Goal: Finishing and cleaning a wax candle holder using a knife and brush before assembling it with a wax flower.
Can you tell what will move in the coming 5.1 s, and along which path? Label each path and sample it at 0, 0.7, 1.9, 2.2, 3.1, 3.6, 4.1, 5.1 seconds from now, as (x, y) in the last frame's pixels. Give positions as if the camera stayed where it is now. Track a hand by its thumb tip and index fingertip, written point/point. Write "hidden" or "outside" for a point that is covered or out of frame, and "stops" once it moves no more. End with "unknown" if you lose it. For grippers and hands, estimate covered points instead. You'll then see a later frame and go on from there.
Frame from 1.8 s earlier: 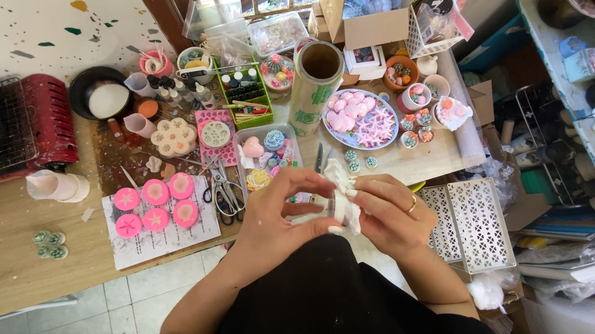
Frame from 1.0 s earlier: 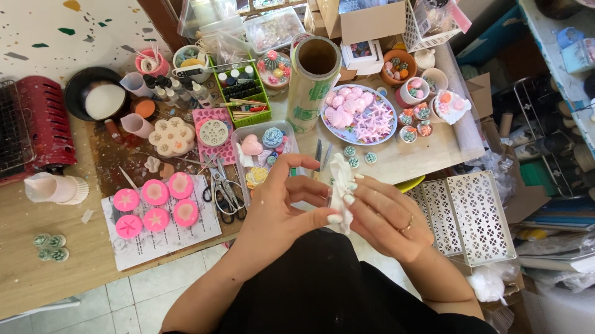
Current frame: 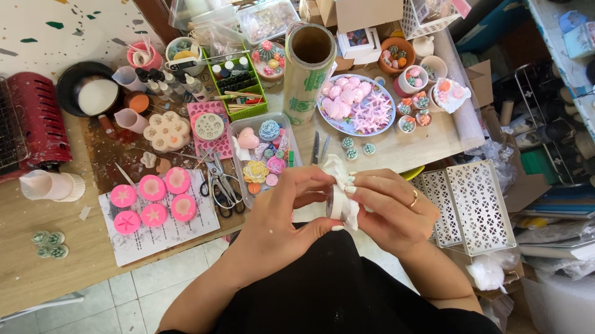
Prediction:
white tealight candle in clear cup: (336, 201) (329, 193) (319, 161) (338, 182) (365, 169) (380, 162) (396, 196) (381, 171)
crumpled white tissue: (344, 186) (380, 179) (350, 171) (366, 185) (381, 202) (389, 197) (409, 227) (399, 198)
left hand: (338, 224)/(321, 176) (330, 221)/(318, 175) (310, 163)/(321, 141) (333, 200)/(341, 158) (359, 176)/(366, 156) (388, 178)/(385, 142) (318, 165)/(323, 164) (384, 197)/(375, 157)
right hand: (347, 198)/(355, 185) (379, 164)/(388, 149) (359, 168)/(368, 156) (376, 182)/(388, 172) (372, 190)/(394, 185) (380, 187)/(403, 178) (400, 212)/(426, 206) (394, 211)/(410, 175)

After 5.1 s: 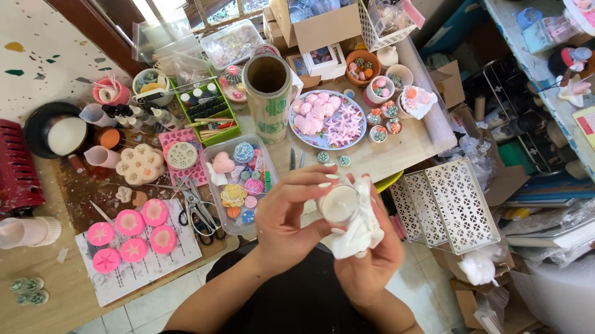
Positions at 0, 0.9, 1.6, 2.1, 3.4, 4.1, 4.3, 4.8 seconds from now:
white tealight candle in clear cup: (338, 202) (343, 198) (328, 205) (316, 213) (305, 230) (319, 240) (322, 232) (337, 231)
crumpled white tissue: (361, 226) (367, 209) (357, 210) (346, 212) (381, 209) (365, 235) (360, 232) (366, 217)
left hand: (343, 230)/(327, 192) (332, 221)/(330, 186) (319, 225)/(324, 183) (328, 246)/(326, 171) (306, 266)/(310, 201) (308, 266)/(318, 217) (318, 250)/(319, 215) (334, 258)/(324, 210)
right hand: (356, 240)/(370, 201) (355, 211)/(361, 186) (345, 210)/(347, 185) (335, 210)/(331, 189) (392, 219)/(396, 213) (346, 246)/(348, 211) (339, 231)/(336, 209) (349, 219)/(351, 205)

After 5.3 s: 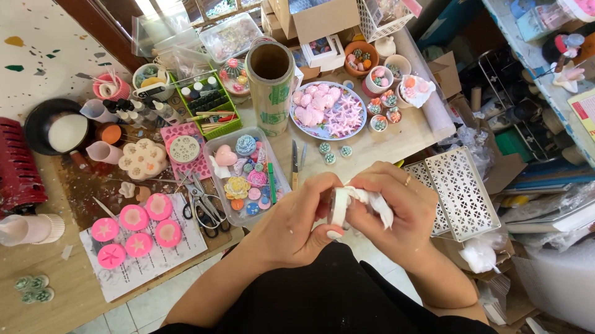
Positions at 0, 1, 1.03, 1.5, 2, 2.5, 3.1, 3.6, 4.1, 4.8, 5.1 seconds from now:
white tealight candle in clear cup: (338, 207) (342, 207) (342, 207) (337, 211) (341, 217) (341, 209) (305, 187) (329, 208) (324, 202) (322, 197) (325, 197)
crumpled white tissue: hidden hidden hidden hidden hidden (387, 212) hidden (398, 222) (356, 211) (364, 197) (352, 197)
left hand: (343, 231)/(335, 182) (346, 226)/(342, 183) (346, 225)/(342, 184) (339, 216)/(331, 196) (349, 238)/(335, 190) (342, 223)/(336, 207) (287, 170)/(319, 189) (315, 213)/(337, 189) (315, 195)/(341, 184) (307, 171)/(337, 199) (312, 172)/(337, 200)
right hand: (347, 198)/(357, 184) (350, 197)/(362, 185) (350, 198)/(362, 185) (347, 206)/(358, 189) (346, 207)/(350, 193) (345, 206)/(360, 193) (372, 204)/(368, 196) (346, 226)/(352, 199) (337, 216)/(338, 197) (340, 210)/(335, 185) (344, 205)/(338, 187)

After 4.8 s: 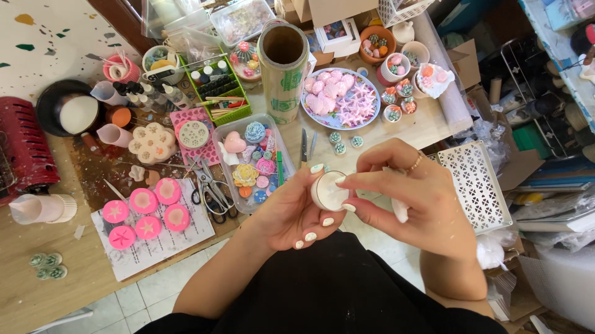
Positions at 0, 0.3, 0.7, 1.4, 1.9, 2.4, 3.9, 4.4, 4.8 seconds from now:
white tealight candle in clear cup: (330, 191) (333, 191) (333, 190) (334, 188) (331, 190) (269, 160) (219, 150) (104, 204) (118, 221)
crumpled white tissue: (400, 209) (396, 205) (381, 203) (384, 185) (381, 184) (325, 170) (291, 140) stops
left hand: (316, 162)/(345, 193) (320, 164)/(345, 195) (322, 165)/(346, 193) (324, 165)/(343, 198) (324, 166)/(348, 207) (252, 158)/(288, 150) (197, 146)/(234, 139) (75, 215)/(116, 186) (90, 231)/(124, 208)
right hand: (350, 206)/(346, 180) (354, 201)/(349, 182) (347, 196)/(344, 181) (346, 198)/(333, 179) (342, 195)/(333, 181) (332, 155)/(330, 156) (339, 174)/(347, 165) (277, 178)/(279, 181) (278, 164)/(271, 151)

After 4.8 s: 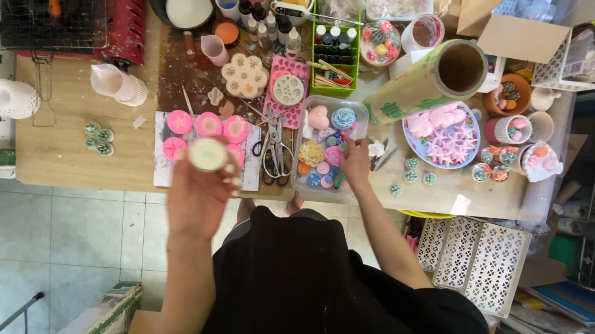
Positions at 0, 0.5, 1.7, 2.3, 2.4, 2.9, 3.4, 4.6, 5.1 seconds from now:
white tealight candle in clear cup: (207, 155) (258, 157) (302, 190) (296, 183) (297, 183) (293, 181) (296, 156) (265, 126) (279, 139)
green wax succulent flower: hidden hidden (346, 192) (339, 188) (339, 189) (325, 189) (306, 154) (270, 115) (282, 130)
left hand: (179, 152)/(217, 144) (232, 139)/(278, 151) (303, 221)/(303, 152) (301, 211)/(300, 143) (301, 212)/(301, 144) (295, 212)/(303, 146) (282, 158)/(314, 128) (255, 105)/(278, 107) (273, 120)/(290, 130)
right hand: (344, 155)/(345, 139) (348, 146)/(343, 140) (340, 215)/(359, 168) (333, 211)/(351, 165) (331, 213)/(351, 166) (320, 214)/(339, 168) (301, 176)/(322, 144) (403, 184)/(399, 183) (399, 171)/(403, 169)

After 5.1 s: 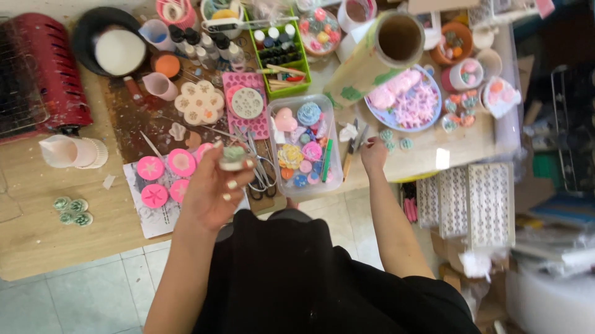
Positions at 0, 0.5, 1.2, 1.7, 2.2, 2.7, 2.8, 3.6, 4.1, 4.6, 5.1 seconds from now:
white tealight candle in clear cup: (234, 162) (254, 167) (274, 209) (273, 205) (269, 199) (267, 195) (267, 194) (269, 200) (267, 197) (266, 194) (262, 182)
green wax succulent flower: (233, 153) (256, 154) (282, 195) (277, 187) (278, 176) (272, 168) (273, 166) (277, 173) (272, 171) (270, 168) (260, 152)
metal tweezers: (362, 135) (350, 127) hidden hidden hidden hidden hidden hidden hidden hidden hidden
left hand: (221, 146)/(242, 150) (236, 145)/(261, 147) (258, 178)/(290, 182) (256, 171)/(293, 177) (256, 170)/(286, 168) (247, 164)/(282, 163) (244, 161)/(284, 162) (247, 166)/(287, 168) (243, 164)/(285, 166) (242, 165)/(281, 165) (237, 159)/(273, 143)
right hand: (366, 143)/(369, 140) (357, 141)/(362, 144) (307, 213)/(304, 185) (291, 193)/(287, 169) (294, 179)/(300, 164) (345, 193)/(345, 183) (329, 196)/(335, 180) (310, 182)/(316, 170) (301, 185)/(308, 171) (298, 182)/(304, 170) (289, 169)/(298, 159)

